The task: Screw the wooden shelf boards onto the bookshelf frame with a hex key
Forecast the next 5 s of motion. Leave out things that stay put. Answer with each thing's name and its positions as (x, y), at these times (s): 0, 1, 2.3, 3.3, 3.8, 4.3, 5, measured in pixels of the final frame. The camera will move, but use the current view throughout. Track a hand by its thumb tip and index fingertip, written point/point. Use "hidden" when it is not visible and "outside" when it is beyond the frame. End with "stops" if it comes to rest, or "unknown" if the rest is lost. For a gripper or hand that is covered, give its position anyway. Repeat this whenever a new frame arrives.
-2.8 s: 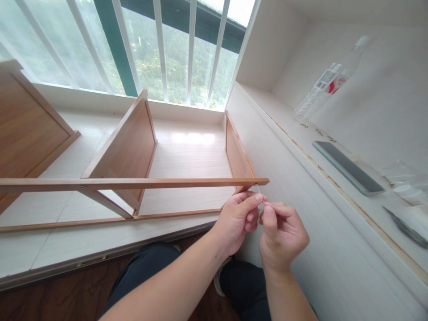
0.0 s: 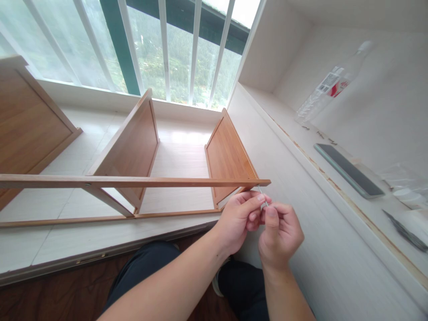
small metal hex key: (263, 202) (260, 200) (259, 202) (248, 202) (252, 203) stops
left hand: (267, 194)/(269, 203) (261, 192)/(264, 204) (259, 191)/(265, 200) (251, 202)/(252, 212) (254, 195)/(256, 206) (256, 193)/(259, 202) (253, 192)/(257, 203)
right hand: (268, 208)/(265, 210) (269, 206)/(258, 212) (254, 213)/(261, 214) (254, 214)/(252, 221) (255, 210)/(255, 212) (261, 208)/(258, 209) (259, 211)/(257, 209)

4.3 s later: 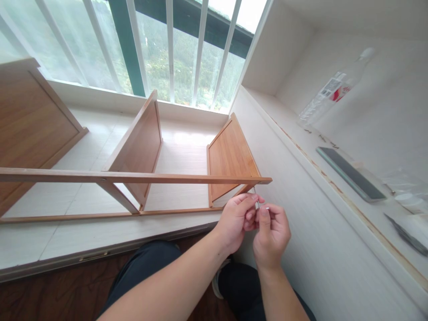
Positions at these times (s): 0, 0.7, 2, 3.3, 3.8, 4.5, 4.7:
small metal hex key: (257, 202) (256, 203) (257, 199) (249, 200) (249, 201) (246, 199) (246, 199)
left hand: (259, 194)/(262, 203) (256, 193)/(260, 204) (257, 192)/(261, 204) (249, 198)/(250, 208) (250, 202)/(251, 212) (246, 200)/(248, 209) (247, 199)/(248, 208)
right hand: (264, 209)/(260, 210) (262, 212)/(260, 210) (260, 208)/(257, 210) (251, 208)/(248, 210) (252, 214)/(250, 217) (249, 208)/(246, 212) (248, 208)/(246, 214)

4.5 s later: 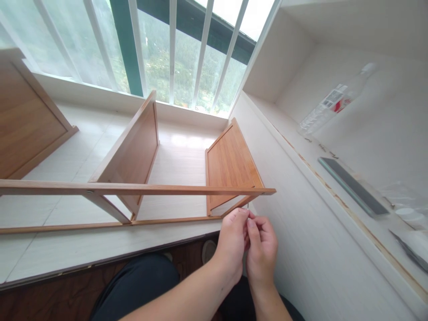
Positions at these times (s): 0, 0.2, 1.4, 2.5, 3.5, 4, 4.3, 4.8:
small metal hex key: (248, 210) (248, 210) (251, 211) (251, 212) (254, 216) (258, 221) (259, 218) (267, 213)
left hand: (249, 211)/(250, 221) (250, 211)/(251, 220) (252, 212)/(254, 224) (251, 211)/(254, 224) (254, 208)/(259, 223) (261, 211)/(261, 224) (262, 206)/(264, 220) (269, 201)/(271, 213)
right hand: (252, 221)/(248, 224) (251, 220)/(248, 226) (255, 225)/(252, 228) (253, 225)/(251, 230) (258, 227)/(258, 230) (261, 234)/(259, 233) (260, 230)/(259, 228) (270, 221)/(267, 222)

